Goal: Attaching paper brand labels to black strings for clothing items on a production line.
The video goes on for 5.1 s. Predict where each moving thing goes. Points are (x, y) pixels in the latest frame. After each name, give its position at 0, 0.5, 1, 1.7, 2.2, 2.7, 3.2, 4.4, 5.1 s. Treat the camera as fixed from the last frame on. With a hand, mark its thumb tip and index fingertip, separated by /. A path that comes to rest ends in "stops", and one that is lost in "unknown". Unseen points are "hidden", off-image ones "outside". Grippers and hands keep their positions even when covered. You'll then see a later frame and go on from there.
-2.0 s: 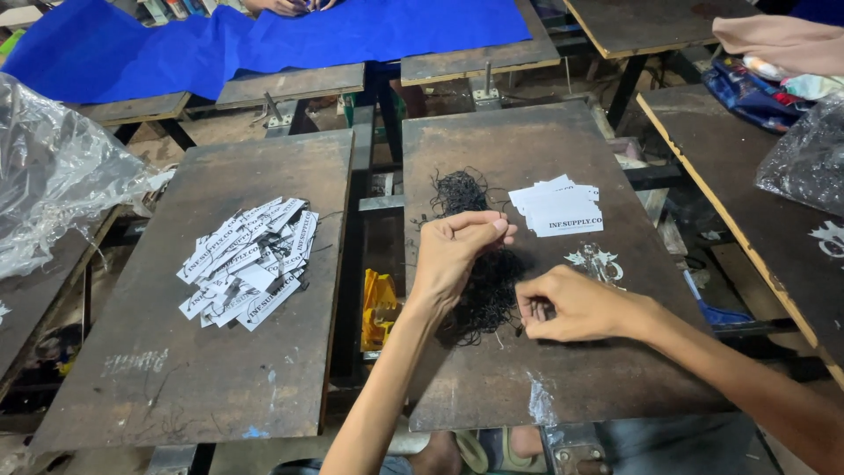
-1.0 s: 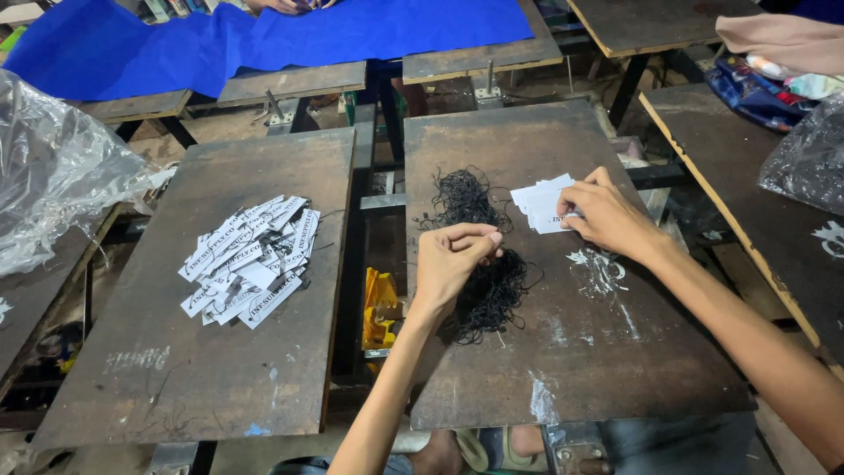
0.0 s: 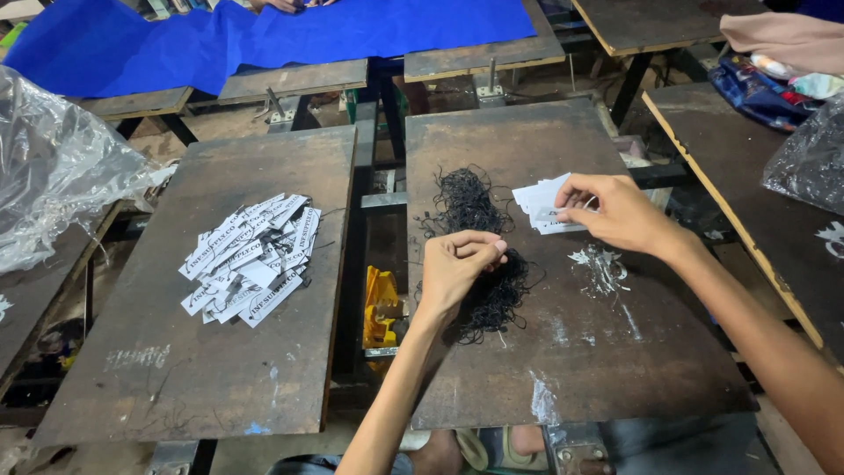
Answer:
white paper brand label: (562, 216) (535, 231) (529, 237) (529, 240) (522, 237) (527, 236) (523, 240) (473, 198) (476, 225)
thin black string: (505, 247) (507, 245) (504, 246) (504, 240) (498, 234) (506, 200) (511, 177) (473, 230) (481, 208)
left hand: (502, 247)/(502, 238) (505, 249)/(503, 238) (506, 250)/(507, 237) (500, 243)/(504, 235) (497, 238)/(501, 230) (486, 242)/(490, 237) (481, 241)/(488, 243) (441, 206)/(444, 206) (439, 216)/(446, 216)
right hand: (563, 218)/(558, 212) (533, 227)/(529, 220) (521, 231)/(520, 226) (521, 237)/(516, 231) (507, 234)/(506, 234) (528, 170)/(528, 169) (543, 114)/(545, 112) (524, 256)/(521, 256) (544, 207)/(540, 205)

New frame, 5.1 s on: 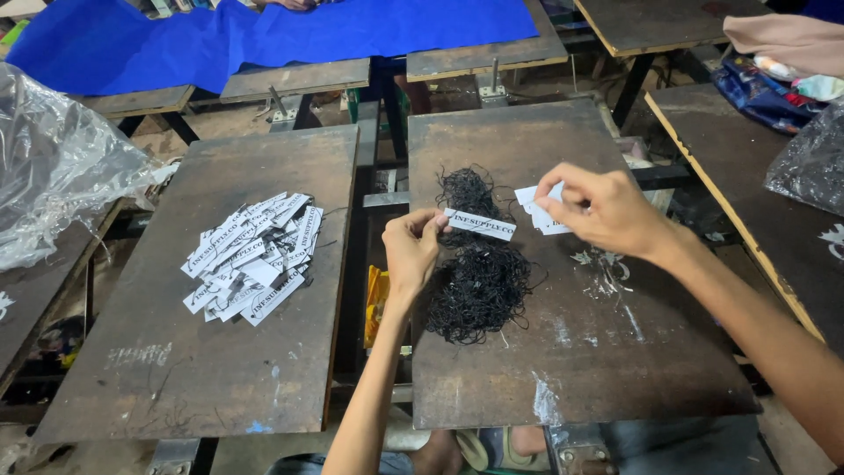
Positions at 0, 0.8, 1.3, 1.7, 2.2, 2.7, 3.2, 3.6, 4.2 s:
white paper brand label: (480, 224) (491, 203) (490, 217) (484, 225) (398, 220) (228, 238) (207, 260) (216, 265) (216, 265)
thin black string: (485, 207) (481, 220) (485, 216) (478, 220) (367, 232) (201, 257) (179, 281) hidden hidden
left hand: (443, 215)/(450, 215) (453, 210)/(457, 207) (451, 215)/(457, 213) (445, 221)/(451, 219) (361, 229)/(367, 225) (204, 258)/(202, 254) (177, 290)/(174, 283) (219, 278)/(215, 272) (369, 262)/(367, 254)
right hand: (549, 207)/(545, 205) (542, 223)/(536, 223) (539, 216)/(532, 216) (530, 215)/(524, 214) (525, 214)/(518, 213) (532, 216)/(524, 216) (549, 213)/(543, 210) (556, 262)/(551, 260) (543, 265)/(550, 268)

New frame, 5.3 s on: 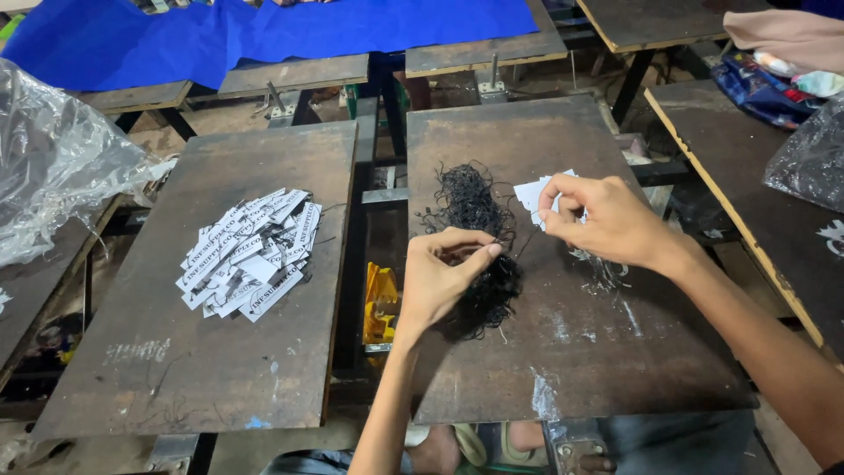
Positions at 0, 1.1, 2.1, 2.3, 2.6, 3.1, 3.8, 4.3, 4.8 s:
white paper brand label: (557, 220) (557, 220) (557, 220) (557, 220) (561, 219) (559, 216) (544, 223) (523, 237) (525, 237)
thin black string: (524, 244) (528, 234) (498, 251) (492, 237) (491, 228) (494, 229) (496, 233) (499, 239) (504, 237)
left hand: (500, 250)/(497, 237) (473, 253)/(476, 248) (491, 218)/(492, 214) (490, 218)/(490, 213) (493, 224)/(489, 215) (492, 228)/(490, 219) (493, 236)/(493, 228) (496, 245)/(501, 230) (504, 239)/(506, 227)
right hand: (541, 221)/(554, 221) (542, 191)/(542, 193) (511, 293)/(515, 295) (507, 300)/(504, 296) (560, 233)/(559, 217) (567, 221)/(566, 210) (546, 224)/(544, 213) (517, 233)/(516, 225) (519, 235)/(514, 226)

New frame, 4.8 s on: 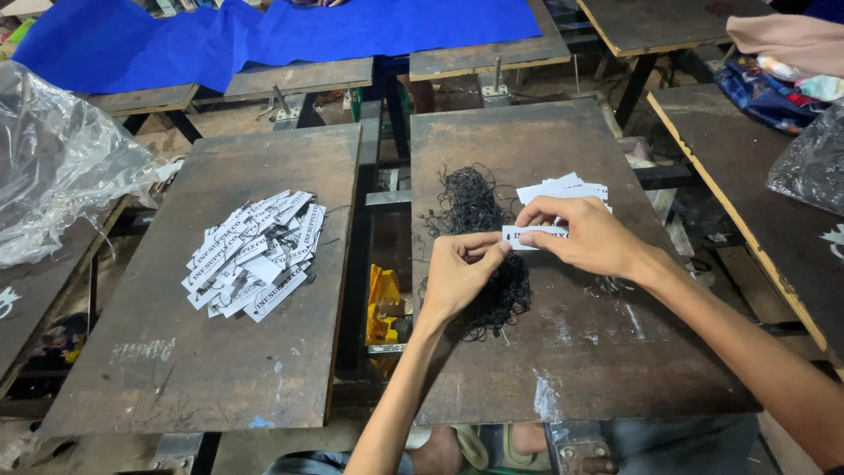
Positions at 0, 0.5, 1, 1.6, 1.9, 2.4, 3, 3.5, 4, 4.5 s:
white paper brand label: (530, 237) (524, 238) (531, 236) (525, 234) (521, 228) (512, 225) (506, 218) (516, 243) (502, 212) (491, 216)
thin black string: (508, 239) (506, 238) (521, 194) (535, 164) (535, 174) (486, 219) (494, 232) (518, 216) (493, 229) (485, 230)
left hand: (508, 241)/(510, 229) (505, 241)/(510, 234) (495, 243)/(499, 235) (488, 240)/(493, 237) (481, 234)/(487, 232) (478, 228)/(481, 225) (474, 224)/(481, 225) (477, 232)/(488, 231) (467, 218)/(474, 216) (460, 220)/(465, 218)
right hand: (523, 237)/(518, 228) (513, 237)/(506, 236) (548, 156)/(549, 151) (578, 103)/(581, 100) (576, 143)/(579, 142) (568, 208)/(569, 204) (534, 259)/(533, 254) (548, 175)/(554, 175) (527, 240)/(530, 234) (525, 232)/(525, 229)

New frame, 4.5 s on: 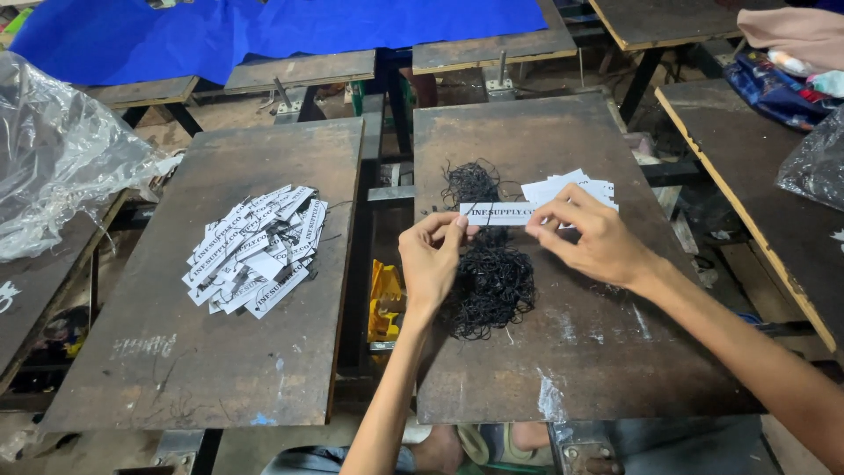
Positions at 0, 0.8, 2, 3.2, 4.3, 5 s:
white paper brand label: (497, 214) (484, 221) (220, 230) stops
thin black string: (491, 227) (480, 219) (196, 252) hidden hidden hidden
thin black string: hidden hidden hidden (500, 277) (520, 241) (523, 233)
left hand: (465, 217)/(471, 215) (452, 225)/(461, 223) (176, 252)/(160, 247) (466, 267)/(470, 261) (495, 279)/(499, 278) (522, 225)/(545, 244)
right hand: (531, 229)/(531, 227) (526, 215)/(524, 214) (524, 227)/(519, 228) (511, 288)/(514, 291) (535, 217)/(532, 213) (534, 222)/(540, 221)

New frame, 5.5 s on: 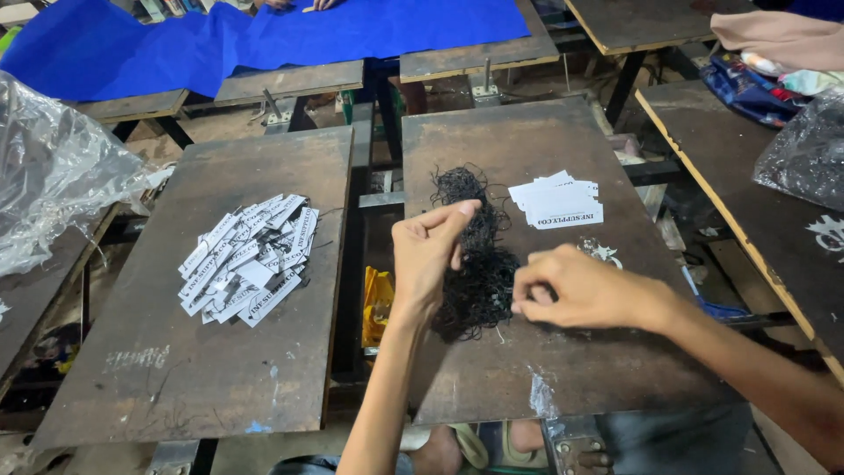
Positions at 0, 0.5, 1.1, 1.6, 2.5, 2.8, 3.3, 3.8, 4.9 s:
white paper brand label: (567, 218) (552, 220) (554, 215) (561, 208) (579, 206) (584, 202) (581, 205) (578, 193) (563, 211)
thin black string: (496, 256) (493, 228) (491, 227) (492, 232) stops
left hand: (471, 207)/(476, 201) (491, 229)/(488, 217) (489, 229)/(493, 213) (488, 230)/(496, 215) (489, 234)/(497, 222) stops
right hand: (523, 303)/(525, 308) (560, 227)/(561, 218) (568, 216)/(570, 210) (579, 207)/(576, 206) (575, 203)/(575, 202) (581, 197)/(573, 197) (578, 204)/(563, 192) (568, 203)/(567, 166) (589, 215)/(592, 210)

